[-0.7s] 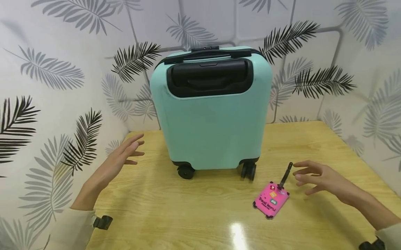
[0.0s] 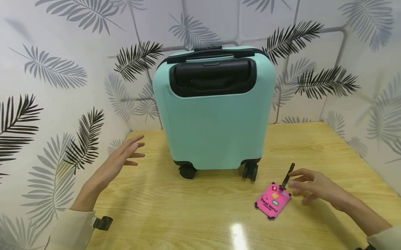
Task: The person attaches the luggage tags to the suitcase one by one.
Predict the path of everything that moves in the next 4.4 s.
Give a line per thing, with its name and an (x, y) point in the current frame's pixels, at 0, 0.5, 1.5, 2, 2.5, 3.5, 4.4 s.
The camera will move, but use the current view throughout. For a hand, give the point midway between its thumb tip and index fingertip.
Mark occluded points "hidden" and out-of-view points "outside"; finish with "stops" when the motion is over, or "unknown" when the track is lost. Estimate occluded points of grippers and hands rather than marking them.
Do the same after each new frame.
pink luggage tag: (273, 201) (273, 201) (271, 201) (274, 200) (278, 196) (279, 188) (280, 176)
left hand: (146, 138) (148, 140) (157, 144) (159, 145) (159, 145) (160, 143) (158, 139)
right hand: (284, 174) (277, 178) (272, 183) (271, 178) (275, 173) (277, 164) (274, 154)

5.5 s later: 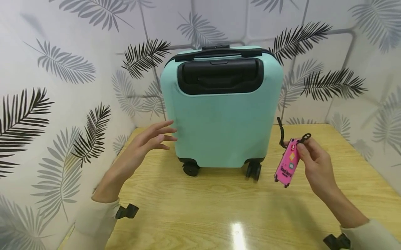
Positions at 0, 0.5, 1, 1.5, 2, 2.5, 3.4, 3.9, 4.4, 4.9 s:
pink luggage tag: (288, 162) (288, 155) (288, 147) (280, 140) (281, 136) (278, 129) (267, 111) (251, 102) (242, 92) (240, 85)
left hand: (172, 128) (176, 123) (186, 119) (196, 116) (205, 116) (211, 111) (223, 100) (226, 93) (229, 83) (230, 74)
right hand: (288, 144) (290, 138) (290, 129) (284, 121) (283, 117) (281, 112) (273, 93) (257, 84) (247, 76) (246, 70)

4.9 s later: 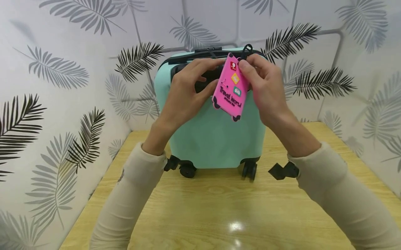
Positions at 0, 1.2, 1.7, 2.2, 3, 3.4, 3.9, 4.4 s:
pink luggage tag: (232, 87) (239, 71) (239, 67) (237, 58) (231, 57) (233, 59) (231, 59) (229, 65)
left hand: (221, 77) (225, 69) (226, 68) (222, 68) (219, 65) stops
right hand: (237, 72) (248, 59) (247, 52) (245, 44) (242, 45) (241, 45) (239, 45) (235, 50)

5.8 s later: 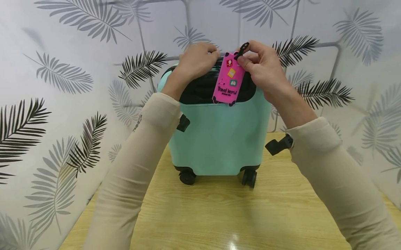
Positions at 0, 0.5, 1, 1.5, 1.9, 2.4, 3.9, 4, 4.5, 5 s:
pink luggage tag: (229, 78) (229, 79) (229, 80) (228, 81) (228, 82) (229, 85) (226, 103) stops
left hand: (219, 57) (221, 64) (221, 66) (221, 66) (223, 65) (223, 64) (222, 62) (221, 61) (219, 62) (224, 63)
right hand: (234, 63) (234, 64) (234, 65) (234, 66) (233, 67) (233, 70) (232, 68) (231, 68) (228, 75) (226, 78)

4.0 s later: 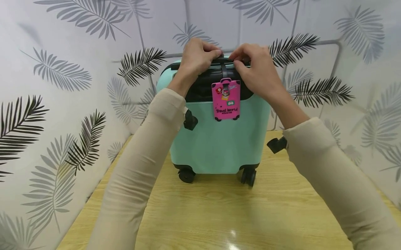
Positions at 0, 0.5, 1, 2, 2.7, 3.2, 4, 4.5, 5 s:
pink luggage tag: (226, 100) (226, 101) (226, 100) (223, 99) (225, 93) (226, 91) (224, 87) (220, 82) (220, 81)
left hand: (220, 58) (219, 59) (224, 61) (216, 63) (219, 59) (218, 58) (217, 59) (212, 52) (210, 53)
right hand: (231, 66) (229, 72) (226, 76) (226, 73) (222, 76) (222, 77) (222, 68) (219, 64) (220, 63)

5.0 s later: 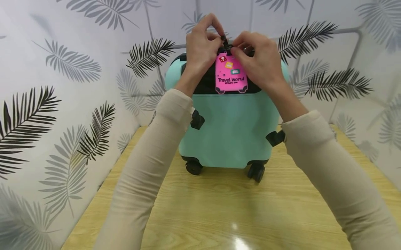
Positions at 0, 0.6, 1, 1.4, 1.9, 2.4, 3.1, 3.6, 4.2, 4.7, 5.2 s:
pink luggage tag: (231, 73) (229, 73) (229, 71) (230, 71) (231, 70) (228, 70) (230, 68) (231, 67) (232, 65) stops
left hand: (222, 43) (222, 46) (224, 47) (229, 50) stops

